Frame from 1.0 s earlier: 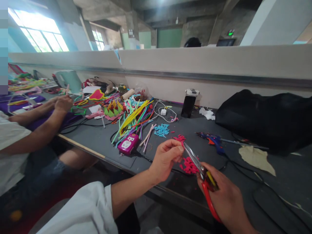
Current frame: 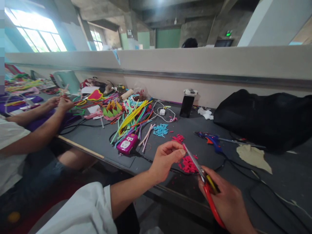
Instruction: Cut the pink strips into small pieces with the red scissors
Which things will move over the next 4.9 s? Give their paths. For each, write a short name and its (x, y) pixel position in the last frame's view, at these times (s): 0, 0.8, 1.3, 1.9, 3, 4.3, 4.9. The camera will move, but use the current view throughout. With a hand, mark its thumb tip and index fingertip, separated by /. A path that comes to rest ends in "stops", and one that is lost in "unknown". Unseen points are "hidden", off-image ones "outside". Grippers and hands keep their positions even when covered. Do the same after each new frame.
red-handled scissors: (203, 177) (211, 176) (213, 175) (216, 174) (205, 175) (211, 181) (197, 198)
short pink strip: (185, 151) (198, 174) (198, 171) (192, 162) (186, 151) (182, 149) (177, 136)
left hand: (186, 152)/(184, 153) (199, 185)/(195, 184) (197, 179)/(199, 181) (194, 165)/(191, 165) (187, 154)/(185, 153) (182, 149)/(181, 150) (178, 137)/(177, 139)
right hand: (202, 179)/(199, 169) (201, 177)/(201, 164) (203, 174)/(202, 164) (203, 171)/(205, 160) (203, 179)/(201, 167) (205, 179)/(205, 169) (201, 198)/(193, 187)

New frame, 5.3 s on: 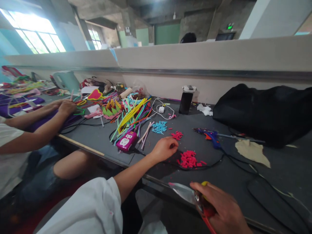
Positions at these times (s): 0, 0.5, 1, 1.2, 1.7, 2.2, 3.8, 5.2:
red-handled scissors: (198, 200) (198, 201) (207, 181) (210, 172) (208, 167) (209, 164) (196, 167) hidden
short pink strip: hidden hidden (184, 147) (189, 159) (193, 165) (193, 163) (179, 141) hidden
left hand: (177, 148)/(179, 148) (179, 156)/(181, 157) (183, 150)/(183, 151) (190, 160)/(189, 160) (193, 171)/(191, 171) (192, 169)/(191, 169) (181, 143)/(178, 144) unknown
right hand: (208, 201)/(194, 188) (209, 200)/(192, 188) (200, 182)/(199, 172) (198, 171)/(199, 165) (197, 165)/(203, 158) (197, 163)/(203, 155) (194, 168)/(192, 158) unknown

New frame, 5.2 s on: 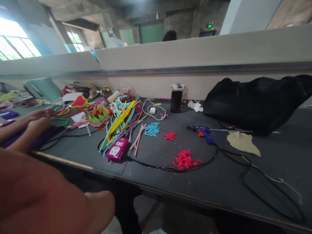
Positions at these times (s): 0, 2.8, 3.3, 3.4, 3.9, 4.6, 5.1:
red-handled scissors: hidden hidden hidden hidden (195, 156) (189, 170) (189, 173)
short pink strip: hidden hidden hidden (128, 104) (168, 144) (169, 147) (169, 148)

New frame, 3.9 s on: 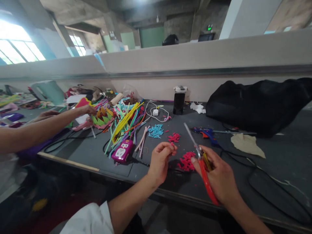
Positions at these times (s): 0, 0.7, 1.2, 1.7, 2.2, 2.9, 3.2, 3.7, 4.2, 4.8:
red-handled scissors: (200, 158) (195, 172) (195, 174) (192, 173) (195, 158) (197, 156) (197, 156) (198, 157) (193, 160) (188, 166)
short pink strip: (173, 146) (174, 148) (175, 150) (175, 149) (185, 160) (186, 161) (186, 162) (185, 162) (174, 147) (170, 144)
left hand: (173, 149)/(172, 149) (176, 152)/(174, 152) (178, 154)/(176, 154) (178, 152)/(176, 151) (184, 162)/(183, 163) (186, 163)/(185, 165) (185, 165)/(187, 167) (187, 167)/(186, 166) (175, 151)/(173, 150) (171, 147)/(169, 148)
right hand: (194, 161)/(195, 149) (200, 180)/(193, 166) (200, 182)/(193, 170) (196, 179)/(191, 167) (188, 161)/(187, 152) (190, 160)/(188, 150) (191, 159)/(188, 150) (190, 161)/(189, 149) (188, 162)/(189, 152) (187, 170)/(187, 158)

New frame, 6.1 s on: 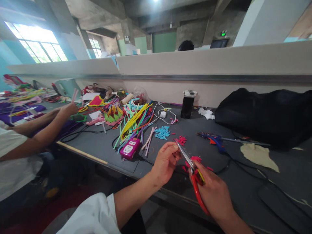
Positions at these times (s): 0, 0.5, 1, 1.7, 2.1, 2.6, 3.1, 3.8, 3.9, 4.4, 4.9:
red-handled scissors: (193, 168) (200, 163) (205, 162) (198, 163) (192, 166) (192, 166) (193, 168) (206, 160) (205, 159) (205, 160) (198, 170)
short pink strip: (177, 142) (188, 158) (195, 170) (175, 142) (173, 141) (174, 142) (176, 143) (193, 164) (193, 164) (193, 164) (179, 145)
left hand: (178, 147)/(177, 148) (187, 159)/(187, 162) (194, 169)/(194, 171) (176, 146)/(175, 148) (174, 145)/(172, 147) (175, 145)/(173, 147) (177, 147)/(175, 149) (193, 169)/(195, 172) (193, 170)/(195, 172) (193, 168)/(193, 167) (180, 149)/(178, 151)
right hand: (194, 174)/(192, 162) (195, 164)/(196, 154) (198, 163)/(196, 152) (198, 168)/(197, 155) (196, 172)/(191, 159) (195, 172)/(192, 159) (197, 174)/(194, 162) (197, 162)/(196, 152) (196, 163)/(196, 153) (197, 162)/(197, 152) (204, 179)/(199, 163)

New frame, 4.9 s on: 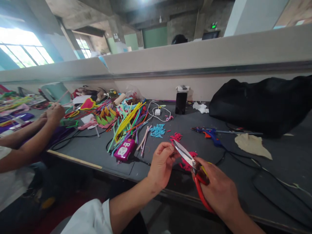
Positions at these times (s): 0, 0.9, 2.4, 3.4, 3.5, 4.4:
red-handled scissors: (195, 166) (197, 170) (240, 170) (205, 164) stops
short pink strip: (173, 144) (178, 149) hidden hidden hidden hidden
left hand: (174, 147)/(172, 149) (179, 151)/(177, 153) (203, 158)/(203, 158) (185, 139)/(184, 139) stops
right hand: (201, 175)/(195, 159) (204, 179)/(197, 164) (231, 172)/(226, 165) (206, 168)/(202, 156) (206, 168)/(201, 155) (211, 171)/(203, 157)

